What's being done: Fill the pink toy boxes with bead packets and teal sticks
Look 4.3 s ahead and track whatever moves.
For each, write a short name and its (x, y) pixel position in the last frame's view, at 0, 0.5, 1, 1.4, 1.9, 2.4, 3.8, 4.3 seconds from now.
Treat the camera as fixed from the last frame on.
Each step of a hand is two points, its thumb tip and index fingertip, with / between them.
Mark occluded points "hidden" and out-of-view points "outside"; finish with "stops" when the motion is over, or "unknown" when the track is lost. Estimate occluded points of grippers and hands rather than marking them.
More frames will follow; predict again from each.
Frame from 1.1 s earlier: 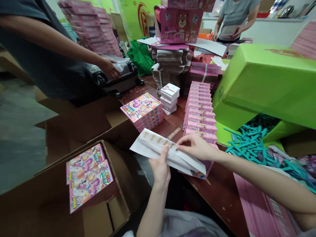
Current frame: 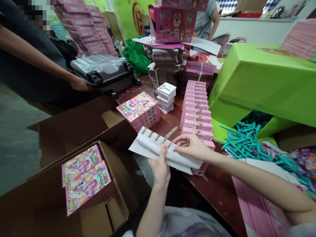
white sticker backing sheet: (165, 149) (165, 155) (159, 140) (158, 124) (163, 116) (170, 105) (166, 106) (165, 106)
left hand: (165, 144)/(160, 141) (167, 147)/(160, 144) (161, 132)/(153, 130) (163, 118)/(154, 116) (167, 108)/(160, 107) (175, 97)/(168, 95) (171, 99)/(163, 97) (170, 105)/(163, 103)
right hand: (173, 151)/(171, 148) (175, 155)/(173, 158) (197, 109)/(194, 111) (198, 100)/(200, 98) (199, 101)/(199, 100) (177, 101)/(177, 105) (172, 98)/(172, 99) (172, 97)/(169, 99)

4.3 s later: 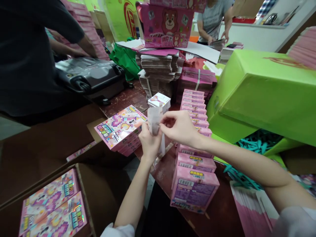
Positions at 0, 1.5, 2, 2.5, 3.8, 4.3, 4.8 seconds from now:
white sticker backing sheet: (156, 128) (152, 129) (152, 131) (153, 134) (154, 136) (155, 139) (157, 141)
left hand: (161, 127)/(153, 125) (159, 124)/(148, 119) (157, 127)/(148, 123) (157, 131)/(148, 126) (159, 131)/(150, 126) (158, 134)/(150, 129) (160, 135)/(152, 132)
right hand: (163, 123)/(158, 126) (182, 95)/(183, 95) (166, 112)/(163, 114) (202, 89)/(204, 92) (176, 97)/(175, 98) (157, 124)/(157, 127) (197, 95)/(200, 93)

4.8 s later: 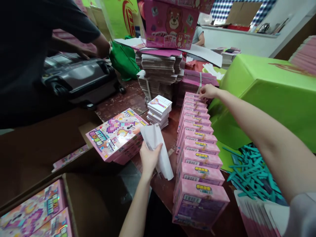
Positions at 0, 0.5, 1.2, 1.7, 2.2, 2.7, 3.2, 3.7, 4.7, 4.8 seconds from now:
white sticker backing sheet: (157, 149) (155, 150) (156, 147) (158, 148) (159, 156) (158, 156) (154, 156) (143, 169) (266, 186) (266, 186)
left hand: (161, 143)/(152, 138) (159, 143)/(151, 138) (162, 142)/(152, 135) (160, 145)/(154, 143) (161, 149)/(155, 149) (161, 147)/(155, 148) (158, 148)/(151, 147) (157, 183)/(139, 165) (206, 205)/(187, 186) (205, 203)/(185, 183)
right hand: (199, 99)/(202, 97) (197, 100)/(199, 96) (162, 110)/(164, 113) (161, 132)/(160, 134) (200, 87)/(201, 84) (197, 95)/(197, 92) (196, 92)/(197, 82) (211, 80)/(204, 96) (228, 203)/(232, 194) (220, 182)/(225, 175)

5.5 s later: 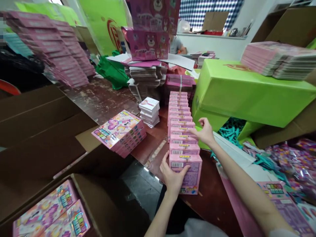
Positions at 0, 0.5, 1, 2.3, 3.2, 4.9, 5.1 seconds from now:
row of pink toy boxes: (182, 134) (182, 134) (182, 134) (182, 134) (182, 134) (181, 127) (179, 124)
left hand: (186, 165)/(167, 153) (186, 166)/(167, 154) (186, 167)/(167, 154) (186, 166)/(166, 155) (185, 169)/(165, 157) (175, 165)/(165, 155) (175, 161)/(164, 152)
right hand: (187, 131)/(197, 123) (184, 121)/(192, 114) (182, 112)/(190, 109) (181, 97)/(187, 97) (181, 94)/(186, 92) (180, 93)/(176, 95) (189, 98)/(184, 103)

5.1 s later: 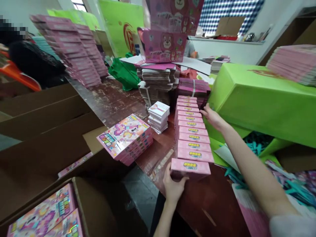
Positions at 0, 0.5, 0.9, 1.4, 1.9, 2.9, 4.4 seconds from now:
row of pink toy boxes: (191, 133) (193, 132) (192, 130) (195, 126) (194, 128) (194, 126) (191, 128)
left hand: (185, 176)/(173, 164) (193, 172)/(179, 153) (186, 165)/(178, 151) (188, 158)/(182, 138) (184, 154)/(181, 136) (206, 145)/(201, 145) (195, 98)/(191, 96)
right hand: (205, 106)/(199, 110) (194, 166)/(196, 157) (191, 162)/(194, 153) (192, 161)/(199, 153) (185, 159)/(179, 164) (184, 160)/(178, 164) (206, 159)/(191, 158)

